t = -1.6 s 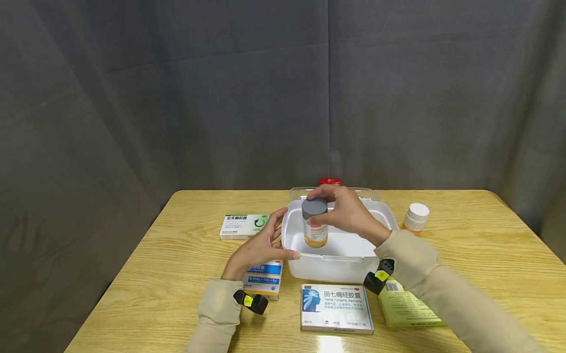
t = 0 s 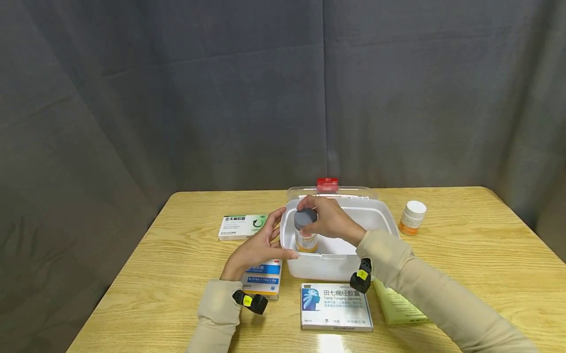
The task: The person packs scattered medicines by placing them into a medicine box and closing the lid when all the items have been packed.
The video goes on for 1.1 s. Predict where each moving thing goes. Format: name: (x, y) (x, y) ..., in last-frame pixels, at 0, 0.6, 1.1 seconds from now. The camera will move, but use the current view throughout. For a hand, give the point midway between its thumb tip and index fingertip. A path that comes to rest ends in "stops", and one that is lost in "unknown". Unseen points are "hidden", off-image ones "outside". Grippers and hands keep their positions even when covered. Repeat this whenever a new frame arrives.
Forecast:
right hand: (300, 220) (299, 218) (304, 206)

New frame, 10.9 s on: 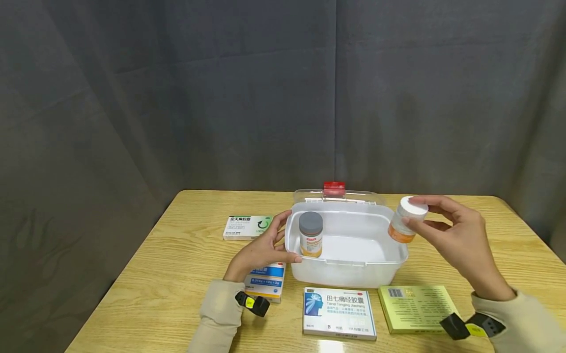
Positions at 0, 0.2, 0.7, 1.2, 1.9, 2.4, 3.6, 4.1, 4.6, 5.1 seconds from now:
white-capped pill bottle: (408, 220) (399, 222) (381, 226) (366, 229) (348, 233) (341, 236) (323, 241) (318, 243) (314, 244) (311, 246)
right hand: (404, 209) (395, 212) (377, 217) (362, 220) (346, 225) (337, 226) (318, 233) (314, 235) (309, 238) (306, 241)

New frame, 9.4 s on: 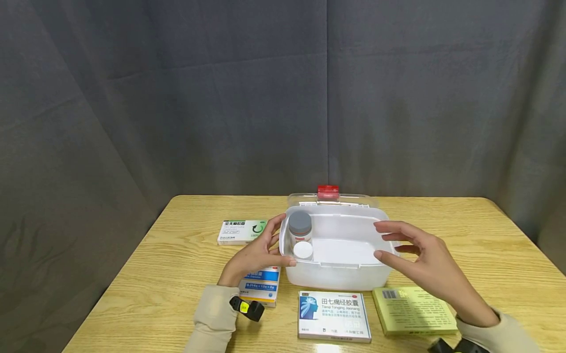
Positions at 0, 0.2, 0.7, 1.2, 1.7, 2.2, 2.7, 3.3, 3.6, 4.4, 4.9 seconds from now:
yellow-green medicine carton: (415, 311) (415, 311) (415, 311) (415, 311) (415, 311) (415, 311) (415, 311) (415, 311) (422, 306) (427, 308) (437, 306)
right hand: (371, 236) (378, 238) (391, 243) (404, 253) (409, 262) (417, 266) (420, 278) (422, 300) (424, 305) (427, 304) (435, 300)

